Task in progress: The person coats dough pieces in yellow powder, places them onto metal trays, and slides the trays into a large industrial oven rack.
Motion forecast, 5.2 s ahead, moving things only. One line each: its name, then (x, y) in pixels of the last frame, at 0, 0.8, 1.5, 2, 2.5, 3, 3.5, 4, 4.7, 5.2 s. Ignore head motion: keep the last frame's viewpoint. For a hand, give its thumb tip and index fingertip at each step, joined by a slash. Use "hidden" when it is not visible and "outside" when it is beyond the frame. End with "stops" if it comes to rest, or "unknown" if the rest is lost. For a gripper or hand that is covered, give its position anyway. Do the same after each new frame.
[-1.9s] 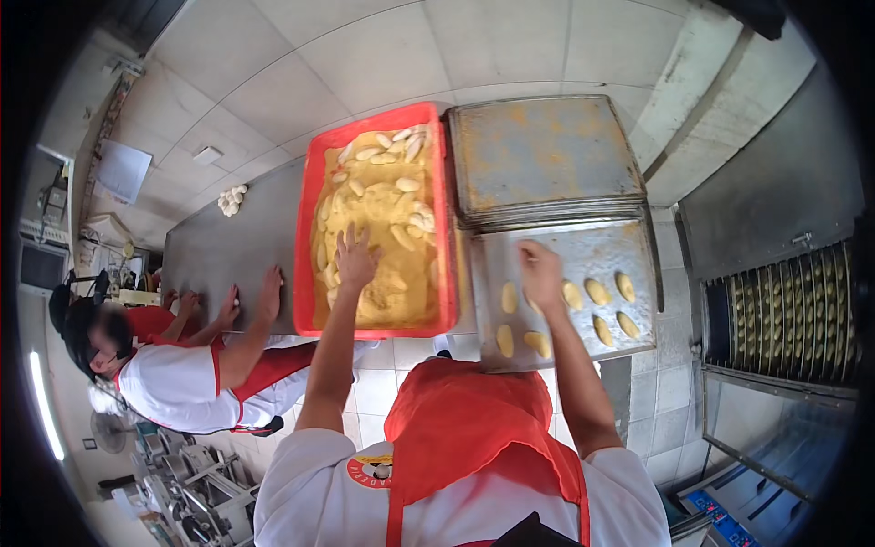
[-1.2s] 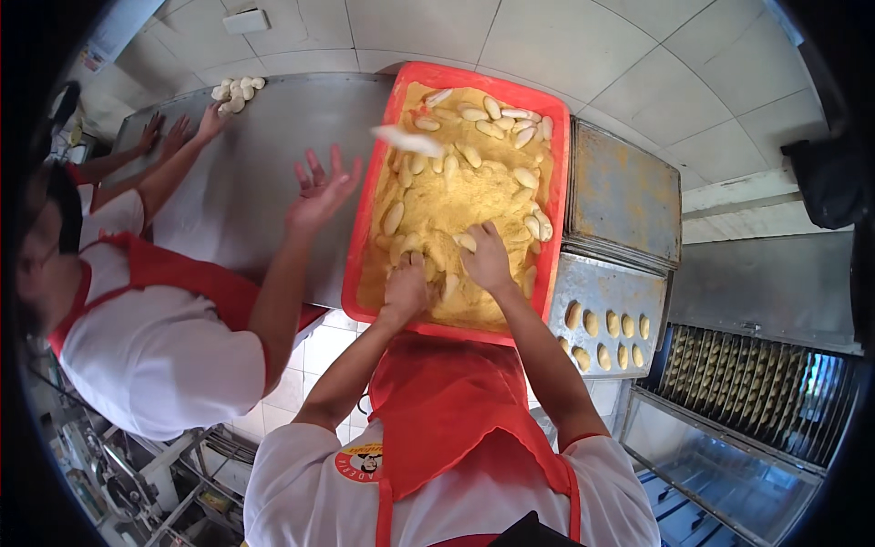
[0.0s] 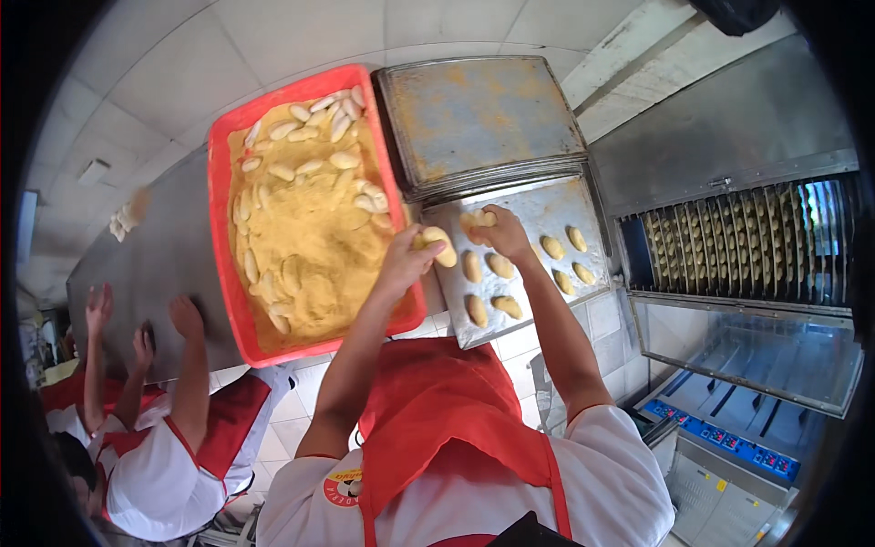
shiny metal baking tray: (517, 260) (517, 260) (522, 252) (524, 255) (628, 281) (679, 303) (633, 269) (626, 252) (635, 245) (645, 245)
handful of oval dough pieces: (436, 245) (525, 216) (525, 216) hidden hidden hidden hidden hidden hidden hidden
handful of oval dough pieces: (477, 220) (559, 190) (549, 202) hidden hidden hidden hidden hidden hidden hidden
left hand: (444, 243)/(437, 239) (539, 195)/(535, 178) (439, 314)/(417, 314) (450, 298)/(444, 299) (550, 254)/(532, 254) (635, 249)/(620, 253) (601, 227)/(590, 229) (600, 216)/(590, 218) (617, 218)/(615, 209) (599, 243)/(594, 243)
right hand: (471, 234)/(476, 221) (554, 193)/(553, 190) (593, 246)/(596, 244) (595, 265)/(591, 260) (652, 344)/(648, 333) (673, 377)/(670, 369) (623, 325)/(621, 323) (614, 304)/(612, 302) (630, 289)/(623, 287) (640, 255)/(636, 252)

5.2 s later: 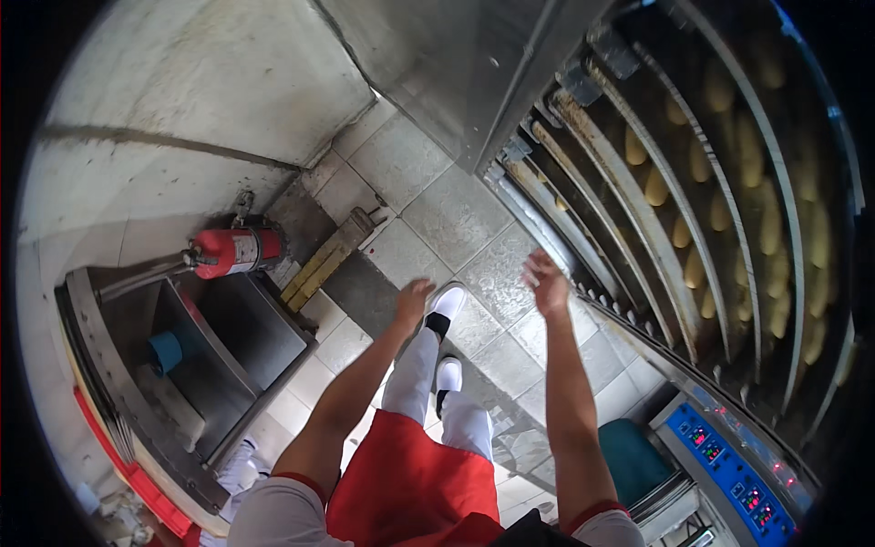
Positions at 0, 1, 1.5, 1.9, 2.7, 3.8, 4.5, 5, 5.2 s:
handful of oval dough pieces: hidden hidden hidden hidden hidden (136, 505) (137, 508) (164, 546) (190, 530)
handful of oval dough pieces: hidden hidden hidden hidden hidden (132, 504) (146, 509) (169, 540) (199, 530)
left hand: (432, 286)/(431, 281) outside (162, 506)/(153, 506) (130, 487)/(125, 478) (102, 462)/(108, 440) (141, 497)/(143, 493) (135, 496)/(133, 490) (169, 536)/(164, 526) (199, 516)/(192, 510)
right hand: (540, 264)/(538, 250) outside/(222, 545) (155, 500)/(167, 490) (123, 473)/(122, 470) (95, 430)/(100, 418) (137, 492)/(132, 488) (156, 500)/(146, 495) (179, 531)/(179, 521) (210, 518)/(211, 508)

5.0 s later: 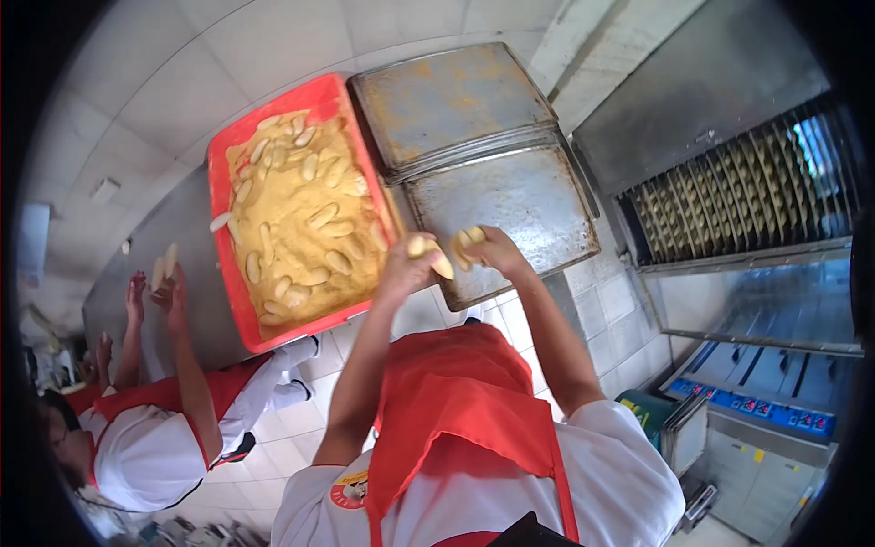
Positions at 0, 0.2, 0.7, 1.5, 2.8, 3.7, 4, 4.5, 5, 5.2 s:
handful of oval dough pieces: (431, 256) (460, 268) (539, 231) (554, 240) (537, 239) (537, 239) (537, 239) hidden hidden hidden
handful of oval dough pieces: (468, 243) (488, 264) (546, 236) (560, 227) (566, 227) (566, 227) (566, 227) (566, 227) hidden hidden
handful of oval dough pieces: hidden hidden hidden hidden (265, 263) (284, 260) (357, 236) (469, 224) (533, 197) (529, 204)
handful of oval dough pieces: hidden hidden hidden hidden (316, 218) (340, 258) (390, 234) (507, 208) (557, 184) (555, 187)
left hand: (439, 253)/(435, 240) (457, 268)/(452, 258) (538, 224)/(528, 229) (532, 244)/(536, 240) (283, 266)/(275, 259) (300, 257)/(298, 252) (370, 236)/(365, 231) (460, 230)/(451, 219) (522, 206)/(523, 193) (518, 211)/(521, 200)
right hand: (466, 251)/(461, 246) (493, 264)/(493, 258) (546, 238)/(543, 231) (561, 230)/(559, 227) (332, 220)/(327, 211) (352, 279)/(351, 260) (398, 242)/(401, 222) (502, 209)/(499, 206) (543, 193)/(540, 195) (544, 195)/(543, 193)

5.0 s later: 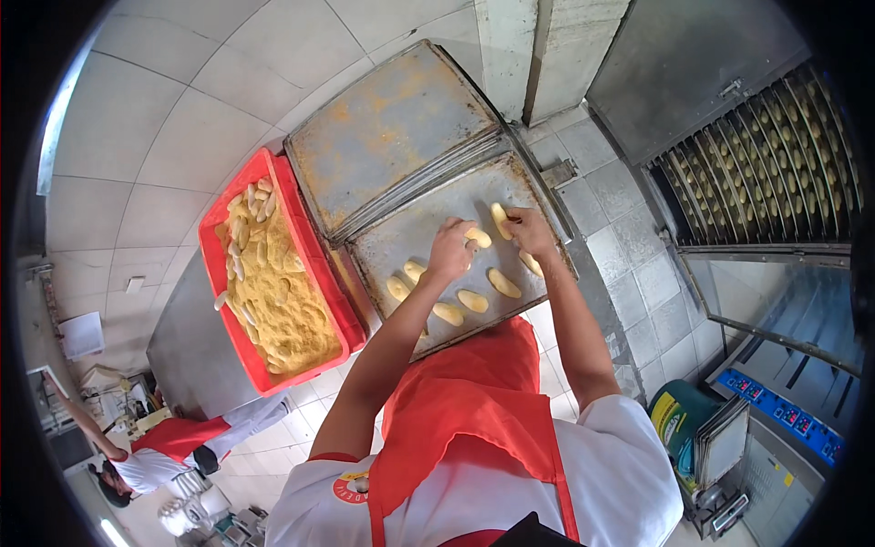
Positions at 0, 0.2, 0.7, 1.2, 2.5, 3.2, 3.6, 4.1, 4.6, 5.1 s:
glass cabinet door: (772, 315) (772, 315) (772, 315) (772, 315) (772, 315) (772, 315) (772, 315) (772, 315) (779, 339) (803, 373)
handful of oval dough pieces: (477, 238) (481, 242) (430, 259) (430, 259) (430, 259) hidden hidden hidden hidden hidden
handful of oval dough pieces: (502, 220) (503, 221) (452, 244) (452, 244) (452, 244) hidden hidden hidden hidden hidden
handful of oval dough pieces: hidden hidden hidden (249, 334) (273, 311) (420, 219) (425, 226) stops
handful of oval dough pieces: hidden hidden hidden (278, 295) (325, 316) (451, 203) (479, 187) (486, 188) stops
left hand: (475, 244)/(476, 227) (477, 245)/(481, 230) (307, 305)/(285, 291) (264, 328)/(259, 324) (288, 302)/(286, 286) (426, 221)/(413, 199) (436, 227)/(422, 216) (409, 264)/(388, 255) (431, 321)/(427, 318) (451, 367)/(448, 365)
right hand: (500, 223)/(501, 223) (505, 223)/(506, 218) (477, 229)/(476, 211) (284, 298)/(277, 292) (327, 331)/(333, 309) (452, 206)/(457, 193) (486, 194)/(487, 183) (642, 233)/(654, 223) (682, 302)/(693, 301) (492, 188)/(491, 186)

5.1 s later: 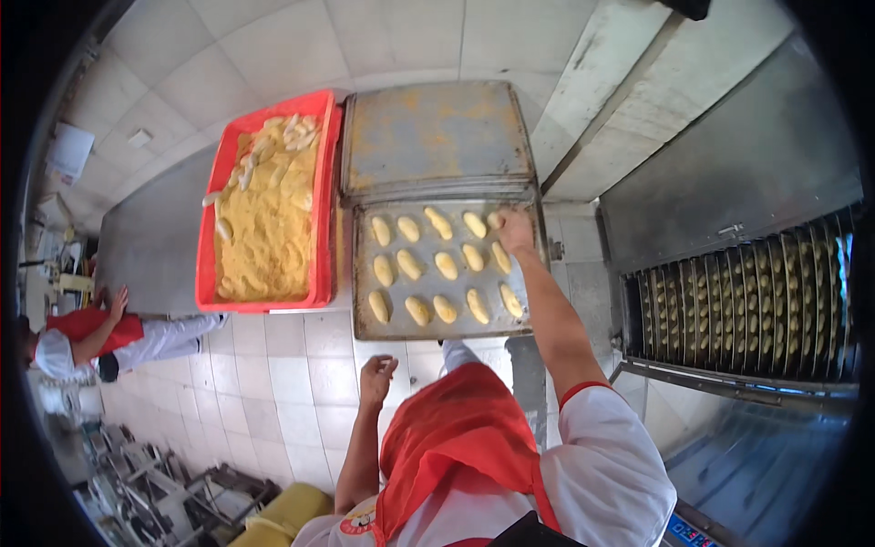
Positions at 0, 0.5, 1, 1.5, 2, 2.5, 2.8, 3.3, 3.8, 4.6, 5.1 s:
metal baking tray with browned rim: (443, 268) (450, 269) (452, 317) (598, 312) (622, 332) (606, 318) (613, 315) (624, 309) hidden hidden hidden
left hand: (396, 364)/(392, 363) (410, 347)/(406, 342) (395, 379)/(399, 377) (524, 336)/(522, 326) (580, 316)/(579, 312) (580, 296)/(579, 296) (590, 297)/(589, 296) (615, 295)/(615, 293) (591, 379)/(595, 377) (403, 420)/(391, 403) (388, 290)/(376, 278)
right hand: (499, 226)/(498, 224) (542, 297)/(549, 302) (541, 331)/(536, 344) (633, 380)/(615, 388) (630, 388)/(619, 392) (604, 360)/(596, 361) (610, 360)/(603, 360) (572, 403)/(566, 403) (599, 394)/(596, 395) (507, 297)/(507, 293) (508, 200)/(514, 199)

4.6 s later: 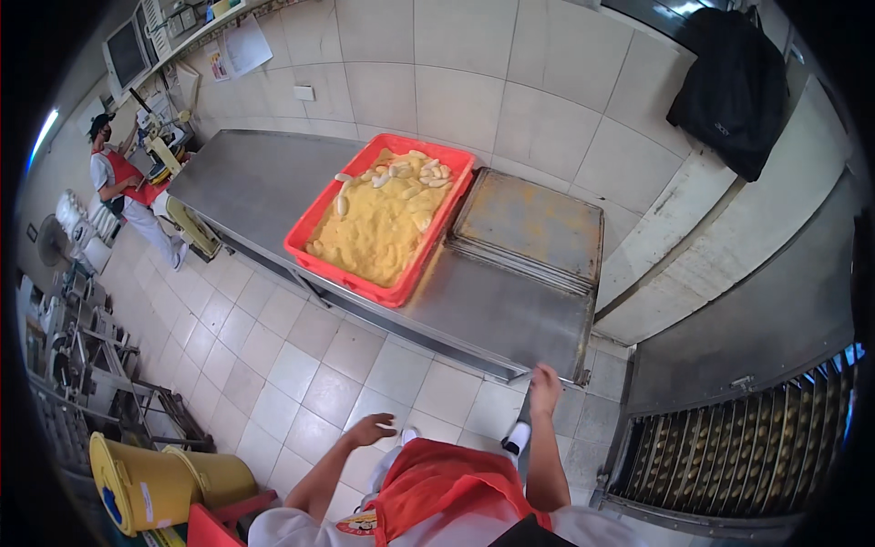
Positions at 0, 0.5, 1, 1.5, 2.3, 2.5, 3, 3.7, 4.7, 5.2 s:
stack of metal baking trays: (529, 227) (529, 227) (529, 227) (521, 229) (519, 250) (514, 254) (495, 294) (506, 299) stops
left hand: (397, 435)/(392, 418) (451, 317)/(443, 308) (481, 185)/(460, 181) (495, 180)/(467, 172) (522, 195)/(505, 188) (524, 203)/(506, 193) (512, 229)/(491, 223) (380, 191)/(361, 179) (414, 156)/(412, 171) (354, 243)/(363, 216)
right hand: (536, 372)/(538, 369) (567, 296)/(572, 299) (558, 203)/(569, 198) (557, 207)/(566, 202) (535, 211)/(548, 205) (536, 217)/(548, 210) (525, 252)/(537, 239) (412, 213)/(438, 217) (426, 160)/(422, 169) (366, 221)/(378, 204)

